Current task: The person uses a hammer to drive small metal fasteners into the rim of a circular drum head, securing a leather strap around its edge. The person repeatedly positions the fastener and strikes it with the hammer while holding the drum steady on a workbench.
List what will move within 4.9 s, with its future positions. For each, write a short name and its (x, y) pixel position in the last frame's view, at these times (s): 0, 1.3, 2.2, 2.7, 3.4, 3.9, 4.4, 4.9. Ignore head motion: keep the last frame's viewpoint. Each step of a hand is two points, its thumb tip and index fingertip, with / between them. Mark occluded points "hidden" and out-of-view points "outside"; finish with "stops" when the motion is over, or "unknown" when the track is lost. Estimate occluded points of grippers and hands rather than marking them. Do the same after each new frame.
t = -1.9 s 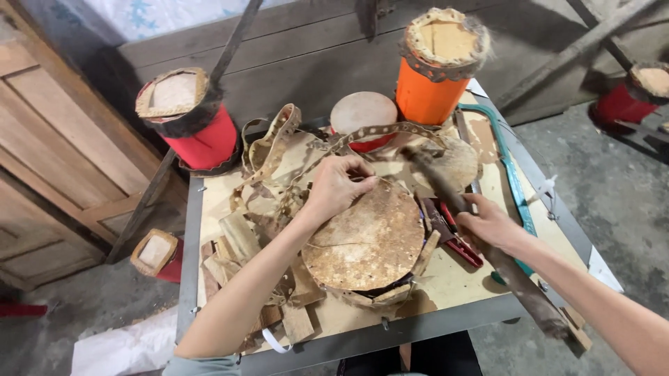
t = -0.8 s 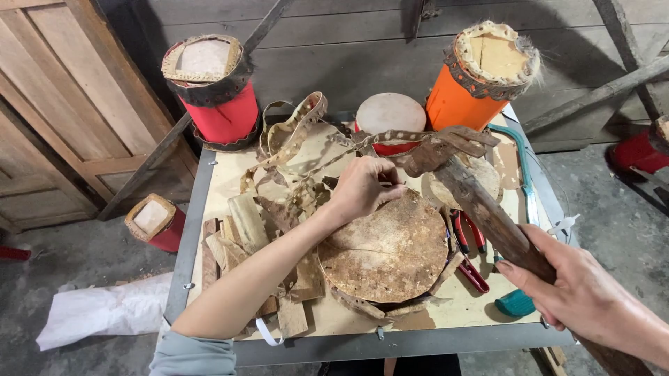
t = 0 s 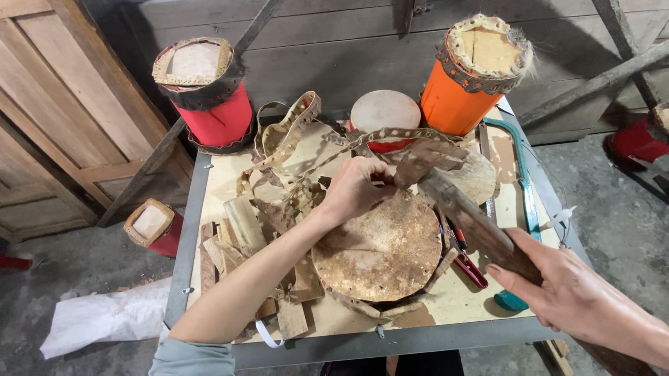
claw hammer with wooden handle: (500, 244) (503, 248) (510, 235) (502, 252) (501, 248) (503, 249) (516, 247) (511, 249)
right hand: (494, 274)/(504, 270) (496, 271)/(498, 258) (505, 274)/(509, 252) (492, 274)/(496, 257) (492, 272)/(490, 246) (493, 273)/(491, 254) (504, 275)/(506, 255) (499, 273)/(499, 258)

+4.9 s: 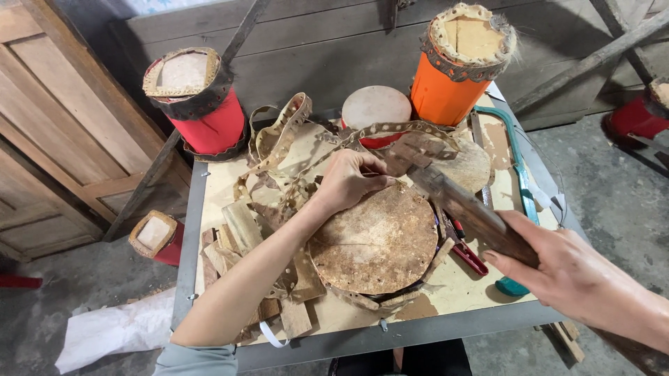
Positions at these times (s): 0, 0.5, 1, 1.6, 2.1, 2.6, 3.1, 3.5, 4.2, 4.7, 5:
claw hammer with wooden handle: (500, 234) (505, 217) (500, 231) (500, 225) (504, 226) (496, 239) (496, 238) (503, 230) (530, 219) (471, 234) (458, 232)
right hand: (489, 259)/(489, 244) (505, 259)/(500, 236) (492, 257)/(494, 240) (501, 258)/(501, 243) (497, 257)/(502, 252) (490, 266)/(497, 255) (490, 267)/(495, 250) (500, 266)/(501, 247) (516, 240)/(524, 231) (453, 226)/(461, 200) (442, 224)/(446, 200)

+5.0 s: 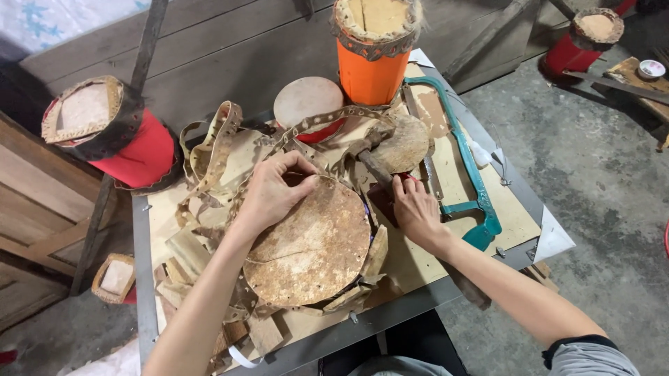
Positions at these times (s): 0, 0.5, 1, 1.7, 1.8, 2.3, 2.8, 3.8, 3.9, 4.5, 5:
round drum with worn hide head: (307, 243) (309, 242) (301, 248) (297, 249) (297, 249) (299, 250) (313, 242) (320, 238) (317, 236) (323, 254) (321, 260)
left hand: (313, 182)/(314, 174) (316, 181)/(316, 171) (316, 184)/(314, 176) (290, 177)/(293, 155) (276, 178)/(278, 153) (234, 240)/(247, 210) (250, 233)/(262, 201) (256, 228)/(267, 193) (257, 226)/(266, 192) (245, 223)/(256, 194) (305, 215)/(299, 217)
right hand: (400, 205)/(399, 181) (402, 193)/(407, 177) (312, 179)/(308, 171) (378, 191)/(371, 189) (391, 196)/(383, 191) (398, 217)/(386, 217) (399, 213)/(392, 212) (392, 204)/(382, 205) (391, 204)/(382, 207) (398, 210)/(391, 211) (394, 211)/(387, 211)

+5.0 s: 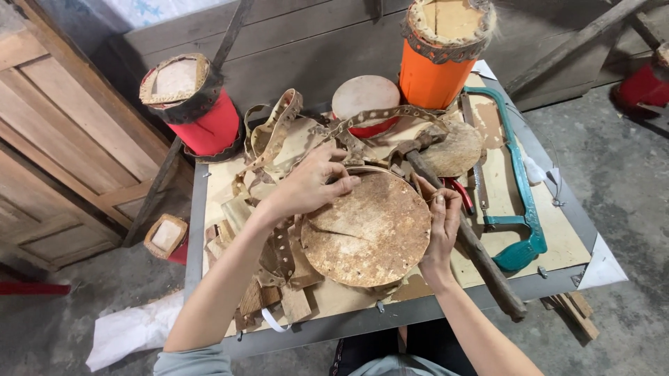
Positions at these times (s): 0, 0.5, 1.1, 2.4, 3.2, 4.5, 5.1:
round drum with worn hide head: (365, 229) (362, 232) (359, 230) (361, 213) stops
left hand: (356, 185)/(349, 188) (358, 181)/(349, 180) (356, 180)/(346, 181) (328, 173)/(322, 169) (393, 162)/(404, 157) (401, 168)/(408, 161) (399, 166)/(406, 161)
right hand: (442, 195)/(433, 195) (439, 199)/(431, 198) (454, 240)/(445, 232) (427, 250)/(424, 249) (430, 191)/(422, 195) (422, 198)/(420, 204) (410, 168)/(408, 169)

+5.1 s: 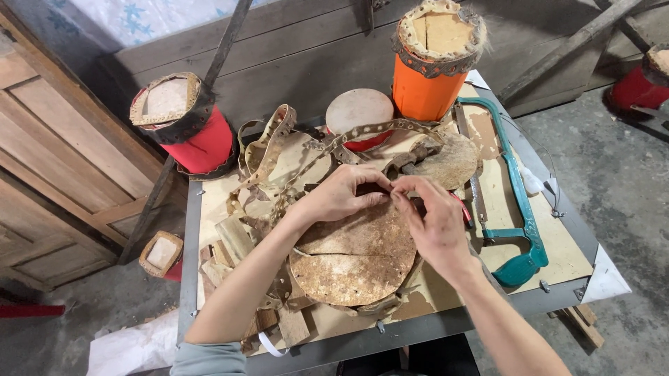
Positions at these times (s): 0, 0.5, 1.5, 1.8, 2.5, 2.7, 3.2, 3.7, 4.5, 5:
right hand: (399, 197)/(397, 198) (395, 190)/(391, 188) (406, 185)/(401, 184) (402, 186)/(399, 186) (394, 195)/(390, 191) (396, 194)/(392, 191) (398, 192)/(395, 186) (395, 189)/(392, 186) (391, 191)/(389, 189) (391, 189)/(387, 192)

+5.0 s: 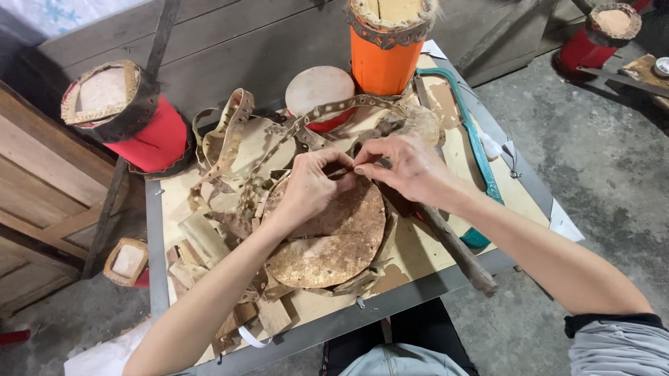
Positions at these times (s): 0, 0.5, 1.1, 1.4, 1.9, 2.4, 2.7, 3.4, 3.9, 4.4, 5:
claw hammer with wooden handle: (433, 219) (433, 219) (420, 187) (361, 164) (319, 232) (306, 231) (292, 238) (302, 246) (288, 240) (290, 252) (334, 230)
left hand: (359, 179)/(359, 172) (358, 172)/(357, 167) (355, 174)/(351, 169) (354, 178)/(352, 176) (346, 181)/(339, 186) (346, 184)/(342, 186) (346, 185)/(339, 188) (346, 185)/(343, 190) (348, 183)/(343, 188) (348, 183)/(341, 186) (351, 185)/(342, 182)
right hand: (363, 166)/(359, 169) (460, 177)/(458, 174) (407, 205)/(415, 176) (435, 193)/(432, 175) (447, 232)/(443, 214) (452, 235)/(451, 218) (451, 238)/(447, 211) (453, 238)/(452, 216) (456, 238)/(455, 200) (448, 237)/(440, 205) (463, 222)/(474, 219)

